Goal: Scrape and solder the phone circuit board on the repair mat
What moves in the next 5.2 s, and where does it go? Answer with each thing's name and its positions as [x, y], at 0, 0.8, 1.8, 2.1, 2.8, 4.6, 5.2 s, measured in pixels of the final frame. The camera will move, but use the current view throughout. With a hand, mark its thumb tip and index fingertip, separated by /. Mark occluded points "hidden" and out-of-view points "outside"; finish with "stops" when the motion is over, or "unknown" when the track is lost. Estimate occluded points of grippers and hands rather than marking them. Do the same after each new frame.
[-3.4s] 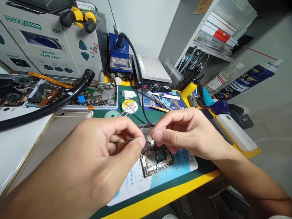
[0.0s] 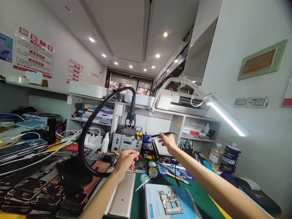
grey soldering iron: [158, 136] [183, 163] [181, 171] [180, 171] [184, 169] [188, 144] [187, 154]
right hand: [155, 129]/[157, 129] [179, 154]/[181, 160] [177, 170]/[184, 182] [177, 169]/[181, 180] [178, 170]/[187, 178] [174, 147]/[172, 143] [164, 155]/[159, 150]

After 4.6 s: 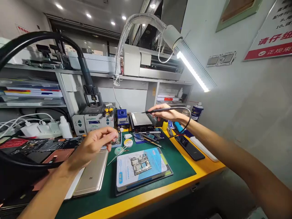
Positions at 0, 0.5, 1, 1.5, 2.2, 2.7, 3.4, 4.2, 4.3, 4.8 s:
grey soldering iron: [161, 110] [157, 120] [158, 118] [138, 130] [154, 124] [159, 130] [154, 140] [154, 141] [154, 141] [155, 139]
left hand: [121, 134]/[120, 131] [159, 131]/[157, 123] [162, 126]/[159, 119] [167, 121]/[163, 115] [154, 123]/[147, 119] unknown
right hand: [147, 116]/[146, 113] [135, 126]/[131, 122] [143, 117]/[142, 114] [143, 141]/[142, 140] [139, 129]/[138, 128] [150, 129]/[152, 134] [143, 147]/[150, 149] [143, 151]/[150, 148] [142, 150]/[151, 148] [145, 148]/[152, 147]

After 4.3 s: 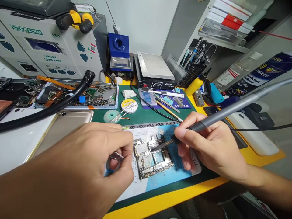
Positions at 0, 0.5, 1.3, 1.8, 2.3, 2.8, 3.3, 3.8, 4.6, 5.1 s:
grey soldering iron: [201, 126] [205, 121] [208, 119] [210, 120] [217, 146] [215, 148] [214, 148] stops
small metal shield cover: [116, 157] [117, 160] [117, 164] [117, 163] [115, 166] [123, 179] [124, 182] stops
left hand: [122, 147]/[114, 168] [127, 150]/[126, 171] [125, 148]/[122, 168] [125, 147]/[122, 164] [127, 160]/[121, 167] [133, 164]/[131, 161] [131, 162]/[127, 170] [130, 161]/[128, 166] [125, 160]/[122, 179] [127, 157]/[123, 177]
right hand: [163, 141]/[183, 136] [171, 138]/[186, 134] [179, 133]/[187, 128] [180, 135]/[183, 130] [166, 150]/[187, 147] [168, 153]/[185, 150] [167, 154]/[183, 151] [176, 149]/[183, 153] [157, 156]/[174, 138] [174, 150]/[183, 154]

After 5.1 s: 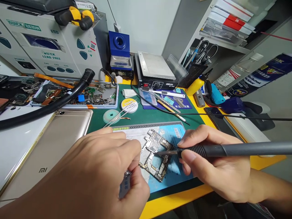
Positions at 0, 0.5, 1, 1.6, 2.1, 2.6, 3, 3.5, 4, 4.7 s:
left hand: [126, 158]/[123, 179] [126, 162]/[121, 181] [127, 161]/[123, 180] [129, 164]/[126, 176] [128, 160]/[123, 179] [127, 162]/[123, 182] [129, 162]/[125, 180] [130, 160]/[125, 179] [129, 159]/[126, 175] [128, 161]/[123, 180]

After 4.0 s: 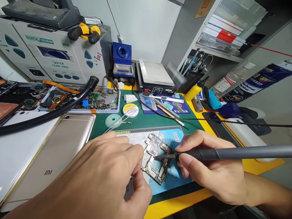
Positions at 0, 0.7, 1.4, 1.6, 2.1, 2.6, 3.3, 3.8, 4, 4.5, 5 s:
left hand: [130, 163]/[127, 178] [129, 165]/[125, 183] [131, 164]/[128, 181] [130, 165]/[126, 181] [131, 166]/[126, 184] [129, 165]/[126, 185] [129, 166]/[127, 185] [130, 167]/[128, 185] [130, 167]/[128, 185] [129, 169]/[129, 185] [129, 170]/[128, 187]
right hand: [175, 154]/[182, 159] [176, 153]/[185, 158] [175, 154]/[182, 157] [174, 156]/[181, 158] [174, 155]/[181, 158] [176, 155]/[184, 161] [177, 153]/[183, 159] [176, 155]/[183, 159] [176, 154]/[183, 159] [175, 155]/[184, 161] [175, 154]/[187, 162]

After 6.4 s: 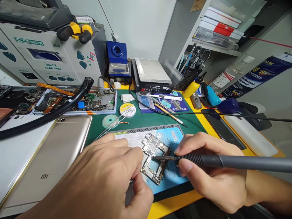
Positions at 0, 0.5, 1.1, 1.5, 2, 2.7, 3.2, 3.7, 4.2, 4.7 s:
grey soldering iron: [215, 161] [217, 170] [217, 171] [216, 178] [215, 188] [215, 189] [215, 187] [215, 182] [215, 179] [215, 177]
right hand: [173, 159]/[178, 160] [155, 159]/[166, 151] [178, 166]/[179, 166] [178, 171]/[177, 173] [177, 175]/[173, 177] [176, 175]/[171, 178] [176, 176]/[174, 177] [178, 174]/[176, 173] [178, 172]/[177, 171] [176, 169]/[177, 169]

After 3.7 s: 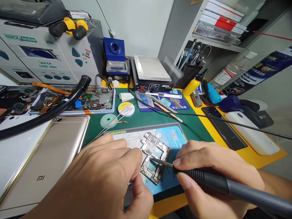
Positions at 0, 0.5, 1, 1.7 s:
left hand: [128, 170]/[122, 192] [129, 170]/[125, 186] [128, 170]/[123, 189] [126, 168]/[123, 191]

